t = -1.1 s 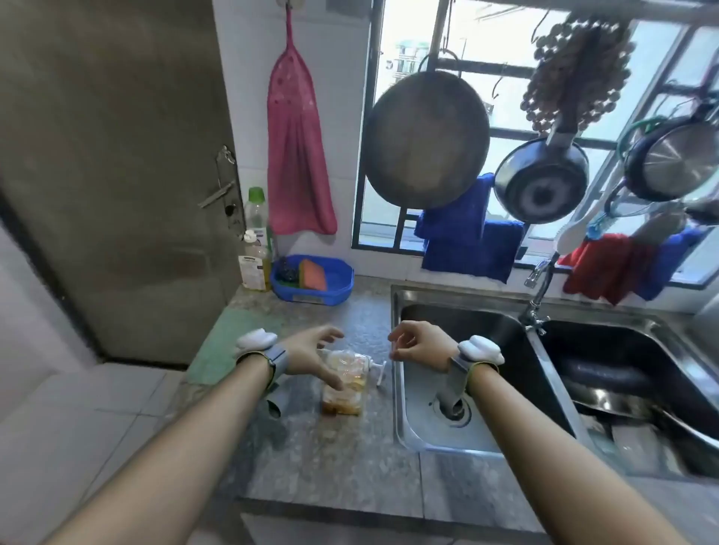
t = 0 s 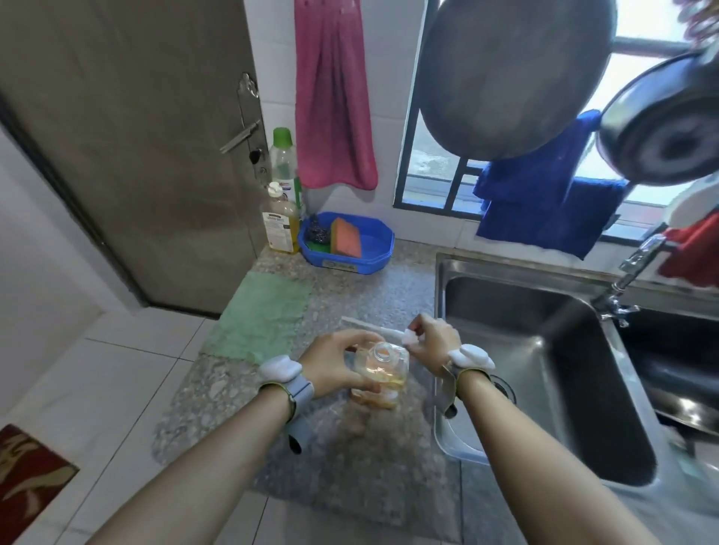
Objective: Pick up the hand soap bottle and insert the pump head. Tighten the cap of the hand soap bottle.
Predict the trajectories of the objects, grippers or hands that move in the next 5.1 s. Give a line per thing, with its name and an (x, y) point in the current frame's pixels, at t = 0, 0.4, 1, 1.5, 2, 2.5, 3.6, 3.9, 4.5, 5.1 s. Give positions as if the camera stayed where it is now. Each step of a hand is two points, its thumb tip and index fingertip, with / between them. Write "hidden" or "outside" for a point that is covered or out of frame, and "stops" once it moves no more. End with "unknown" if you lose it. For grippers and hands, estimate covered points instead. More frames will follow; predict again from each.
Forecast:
clear hand soap bottle with orange label: (380, 375) (380, 382) (403, 392) (424, 424) (423, 406) (443, 403) (454, 362) (459, 355) (455, 356) (448, 358)
white pump head with tube: (395, 334) (458, 291) (595, 149) (483, 265) (450, 254) (476, 262) (493, 217) (497, 204) (491, 214) (487, 246)
left hand: (379, 389)/(381, 344) (387, 394)/(384, 346) (414, 386)/(399, 317) (446, 404)/(418, 315) (451, 373)/(417, 282) (467, 371)/(435, 270) (475, 338)/(446, 243) (478, 333)/(453, 247) (467, 332)/(449, 245) (463, 339)/(442, 251)
right hand: (405, 336)/(411, 337) (463, 296)/(470, 279) (600, 136)/(610, 101) (462, 274)/(475, 234) (443, 107)/(445, 151) (456, 292)/(484, 257) (492, 254)/(468, 210) (463, 247)/(470, 184) (480, 255)/(466, 195) (456, 267)/(459, 236)

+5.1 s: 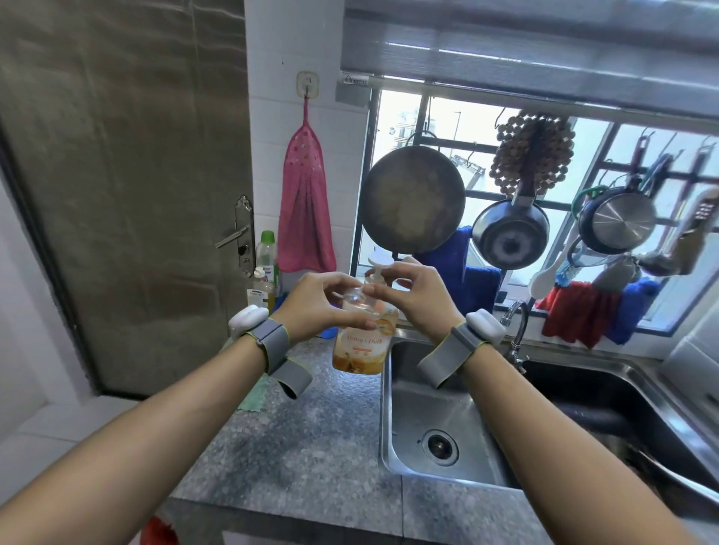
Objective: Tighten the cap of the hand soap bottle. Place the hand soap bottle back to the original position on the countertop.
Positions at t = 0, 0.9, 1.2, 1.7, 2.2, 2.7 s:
clear hand soap bottle with orange label: (364, 334) (375, 333) (371, 323) (367, 305) (363, 308) (364, 310)
left hand: (372, 326)/(362, 288) (375, 326)/(369, 293) (372, 318)/(370, 292) (368, 302)/(365, 286) (363, 308)/(362, 293) (363, 310)/(363, 291)
right hand: (364, 288)/(367, 277) (389, 330)/(390, 303) (381, 323)/(385, 303) (375, 305)/(378, 290) (370, 314)/(373, 299) (371, 316)/(375, 301)

